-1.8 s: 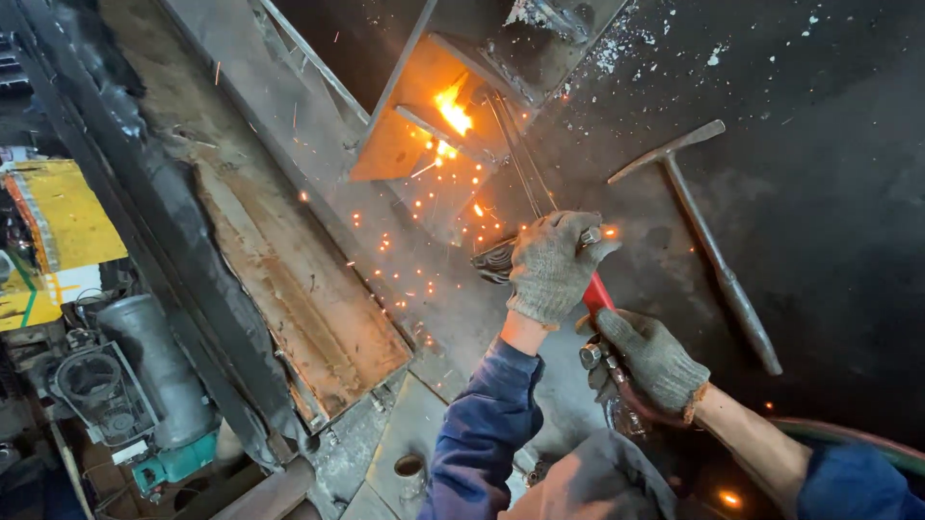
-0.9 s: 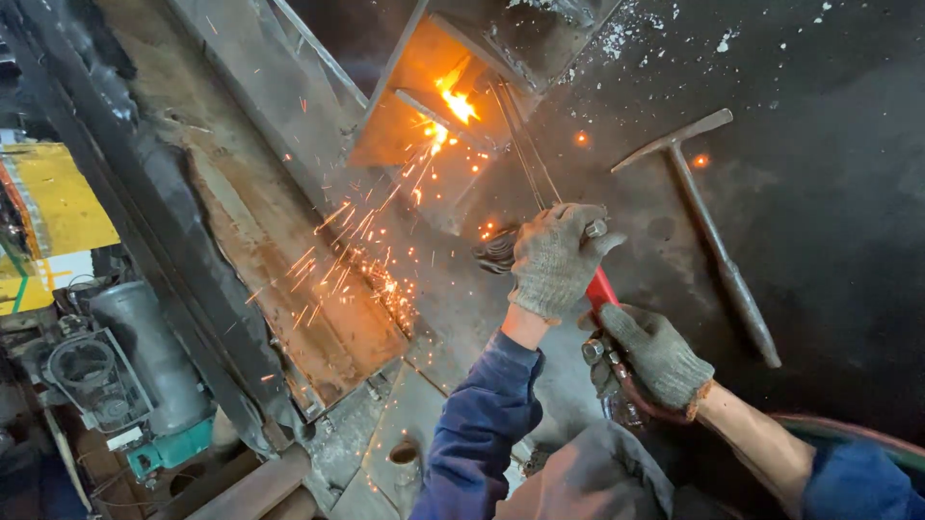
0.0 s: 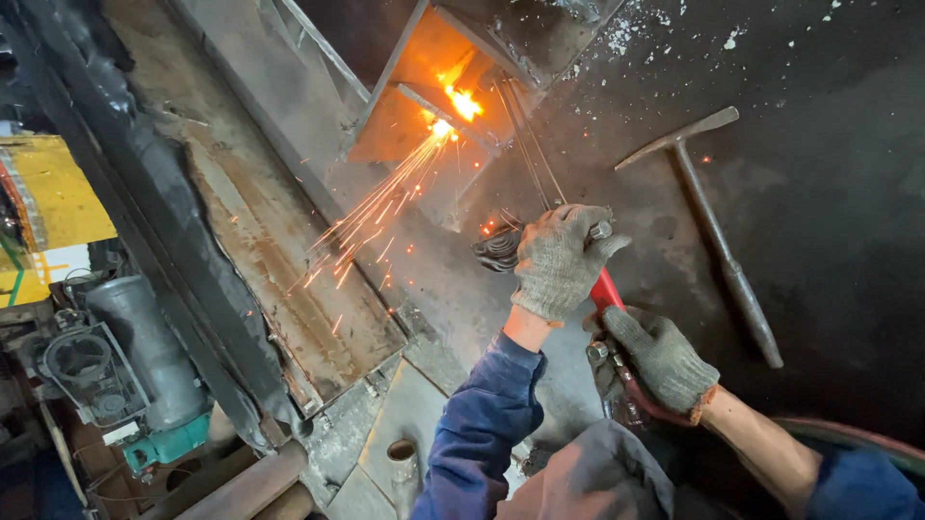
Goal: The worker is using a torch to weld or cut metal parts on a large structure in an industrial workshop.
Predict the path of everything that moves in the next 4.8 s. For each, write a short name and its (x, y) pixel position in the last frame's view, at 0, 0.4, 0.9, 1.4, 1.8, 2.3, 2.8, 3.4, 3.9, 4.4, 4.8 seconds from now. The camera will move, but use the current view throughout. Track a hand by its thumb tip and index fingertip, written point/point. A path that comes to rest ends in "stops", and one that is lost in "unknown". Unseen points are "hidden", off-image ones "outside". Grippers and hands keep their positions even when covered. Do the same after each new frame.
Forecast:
right hand: (608, 314)/(590, 330) (609, 316)/(592, 332) (611, 319)/(596, 333) (612, 320)/(596, 337) (611, 318)/(595, 333) (613, 322)/(598, 334) (616, 325)/(607, 345) (617, 327)/(606, 342) (617, 328)/(606, 340) (618, 326)/(601, 337) (618, 330)/(614, 348)

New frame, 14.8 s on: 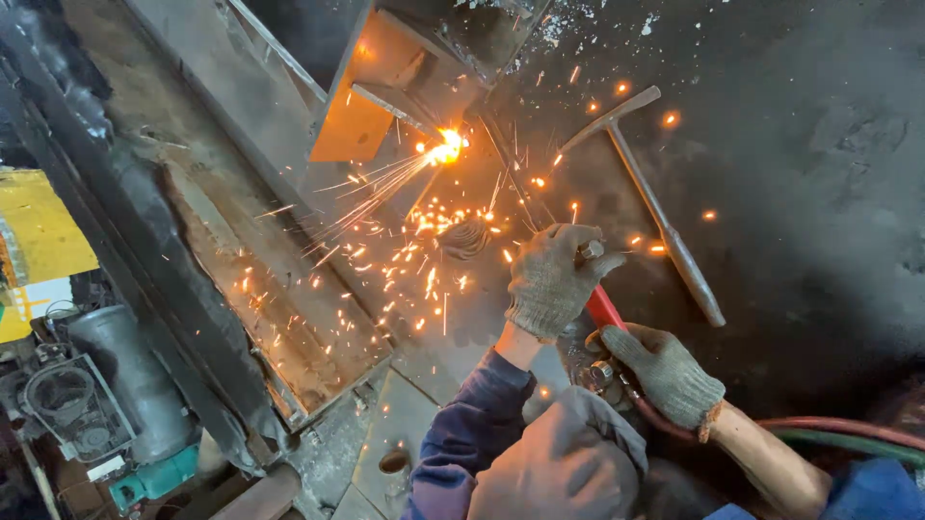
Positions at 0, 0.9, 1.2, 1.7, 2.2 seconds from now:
red-handled gas cutting torch: (600, 303) (641, 178) (709, 134) (724, 125) (666, 192)
left hand: (618, 262)/(595, 237) (674, 271)/(650, 214) (723, 294)/(693, 243) (729, 284)/(725, 247) (667, 232)/(671, 176)
right hand: (610, 334)/(591, 347) (669, 272)/(659, 279) (722, 244)/(702, 239) (739, 248)/(745, 230) (718, 312)/(715, 276)

